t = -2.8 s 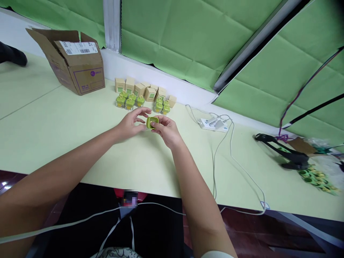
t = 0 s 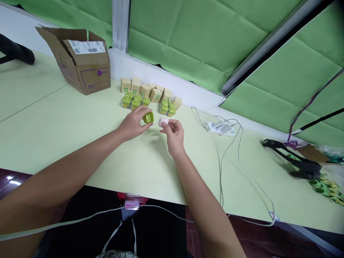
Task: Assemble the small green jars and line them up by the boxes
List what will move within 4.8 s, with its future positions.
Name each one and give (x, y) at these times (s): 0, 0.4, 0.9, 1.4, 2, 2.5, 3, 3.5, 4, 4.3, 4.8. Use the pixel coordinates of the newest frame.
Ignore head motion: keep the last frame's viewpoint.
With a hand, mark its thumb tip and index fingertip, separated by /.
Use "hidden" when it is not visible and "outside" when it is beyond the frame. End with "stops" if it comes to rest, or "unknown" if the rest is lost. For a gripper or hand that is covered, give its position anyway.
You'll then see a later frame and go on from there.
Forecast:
green jar lid: (148, 118) (151, 122) (150, 124) (149, 125) (148, 128) (149, 128) (149, 128) (150, 127) (155, 123) (158, 122) (164, 124)
white jar insert: (163, 123) (158, 122) (157, 124) (156, 125) (155, 128) (155, 127) (156, 128) (156, 127) (154, 124) (152, 121) (160, 124)
left hand: (151, 123)/(152, 112) (152, 126)/(158, 117) (152, 126)/(159, 119) (154, 129)/(158, 119) (153, 131)/(157, 120) (154, 132)/(158, 121) (156, 132)/(159, 121) (158, 132)/(160, 122) (158, 129)/(159, 119) (156, 128)/(157, 117) (141, 120)/(143, 106)
right hand: (161, 122)/(165, 122) (158, 123)/(160, 120) (156, 124)/(158, 121) (155, 126)/(158, 122) (152, 129)/(155, 125) (153, 129)/(153, 125) (155, 129)/(154, 125) (154, 128)/(160, 122) (159, 123)/(159, 123) (163, 119)/(157, 124) (167, 119)/(167, 125)

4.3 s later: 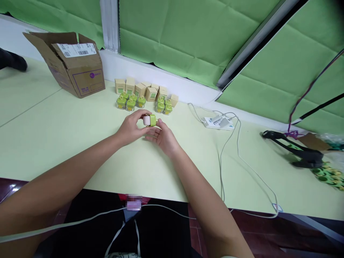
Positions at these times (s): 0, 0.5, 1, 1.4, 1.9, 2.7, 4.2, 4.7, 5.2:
green jar lid: (153, 120) (160, 123) (153, 125) (150, 127) (151, 128) (151, 130) (159, 108) stops
white jar insert: (147, 120) (156, 123) hidden hidden hidden hidden hidden hidden hidden
clear jar base: hidden (134, 116) (145, 129) (145, 131) (146, 131) (146, 133) (158, 113) stops
green jar lid: (131, 103) (131, 103) (131, 103) (131, 103) (131, 103) (131, 103) (131, 103) (130, 104) (146, 123)
clear jar base: (130, 108) (130, 108) (130, 108) (130, 108) (130, 108) (130, 108) (130, 108) (130, 109) (142, 126)
left hand: (152, 127)/(152, 115) (137, 120)/(137, 106) (149, 138)/(150, 124) (149, 139)/(151, 127) (150, 140)/(152, 128) (151, 139)/(151, 133) (148, 132)/(149, 128) (143, 129)/(142, 129) (147, 131)/(150, 122)
right hand: (158, 117)/(153, 123) (162, 117)/(163, 123) (157, 122)/(157, 123) (153, 125)/(151, 125) (154, 125)/(152, 127) (154, 127)/(150, 128) (164, 104)/(161, 103) (131, 101)/(131, 102) (153, 118)/(151, 121)

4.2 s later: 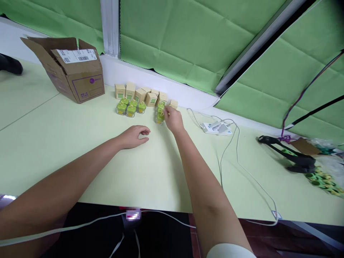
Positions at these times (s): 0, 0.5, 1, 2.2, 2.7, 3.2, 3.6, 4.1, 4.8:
green jar lid: (131, 110) (130, 111) (147, 130) (158, 133) (158, 134) (158, 134) (162, 134) (168, 132) (159, 136)
clear jar base: (131, 115) (130, 115) (144, 134) (152, 135) (151, 136) (151, 138) (153, 136) hidden hidden
left hand: (149, 139)/(150, 135) (144, 136)/(143, 136) (148, 138)/(151, 128) (154, 137)/(160, 131) (154, 137)/(159, 135) (153, 137)/(158, 135) (156, 139)/(160, 132) (148, 141)/(150, 138) (155, 137)/(159, 140)
right hand: (164, 110)/(161, 109) (131, 107)/(131, 108) (154, 126)/(152, 128) (156, 132)/(156, 125) (153, 134)/(154, 126) (152, 136)/(152, 126) (157, 133)/(156, 128) (163, 128)/(165, 125) (158, 135)/(154, 135)

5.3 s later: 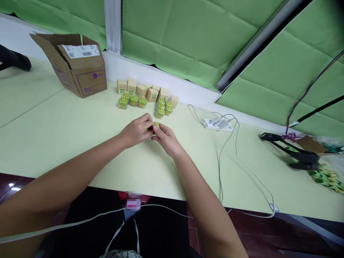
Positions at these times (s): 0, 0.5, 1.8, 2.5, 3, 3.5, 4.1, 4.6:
green jar lid: (156, 127) (157, 127) (162, 129) (158, 134) stops
left hand: (153, 128)/(153, 132) (151, 128)/(153, 133) (145, 140)/(145, 144) (141, 115)/(128, 120) (139, 114)/(132, 116) (136, 114)/(135, 113) (133, 116)/(136, 115) (134, 118)/(135, 116)
right hand: (154, 125)/(151, 129) (152, 126)/(150, 125) (160, 122)/(162, 128) (165, 126)/(173, 130) (163, 126)/(168, 131) (159, 131)/(162, 132) (161, 133)/(162, 133) (162, 130)/(163, 131)

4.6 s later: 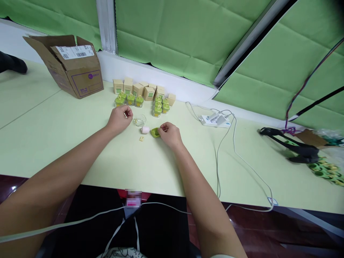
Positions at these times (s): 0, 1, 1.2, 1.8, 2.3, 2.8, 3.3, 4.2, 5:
green jar lid: (155, 133) (157, 126) (155, 126) (155, 123) (155, 122) (155, 123) (156, 122) (154, 134) (155, 136)
white jar insert: (145, 130) (147, 122) (148, 119) (150, 121) (150, 120) (150, 122) (152, 124) (157, 130) (155, 132)
left hand: (131, 117)/(131, 116) (148, 126)/(147, 121) (151, 124)/(149, 116) (154, 125)/(150, 117) (153, 123)/(150, 116) (154, 124)/(153, 117) (152, 127)/(154, 120) (155, 129)/(159, 125) (149, 133)/(152, 131)
right hand: (159, 128)/(160, 129) (155, 132)/(157, 125) (152, 131)/(154, 123) (153, 129)/(154, 119) (152, 127)/(154, 116) (151, 128)/(152, 115) (152, 123)/(152, 116) (156, 128)/(151, 122) (152, 130)/(150, 128)

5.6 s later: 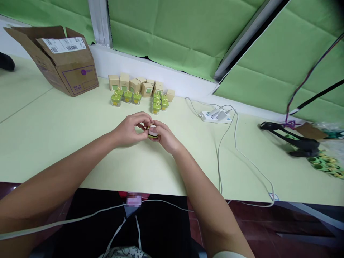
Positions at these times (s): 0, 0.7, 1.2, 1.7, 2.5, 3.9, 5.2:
green jar lid: (153, 135) (137, 112) (127, 106) (133, 109) hidden (160, 121) (143, 115)
white jar insert: (153, 130) (137, 109) hidden hidden (148, 124) (139, 129) (138, 131)
small yellow lid handle: (140, 138) (140, 138) (145, 129) (147, 125) hidden (146, 133) hidden
left hand: (146, 133)/(150, 129) (143, 114)/(138, 105) (122, 93)/(128, 102) (133, 99)/(132, 105) (152, 128)/(157, 118) (143, 133)/(142, 129) (142, 121)/(145, 111)
right hand: (150, 129)/(148, 128) (143, 127)/(143, 128) (146, 128)/(144, 130) (150, 125)/(147, 127) (152, 120)/(149, 117) (164, 118)/(158, 118) (154, 133)/(151, 130)

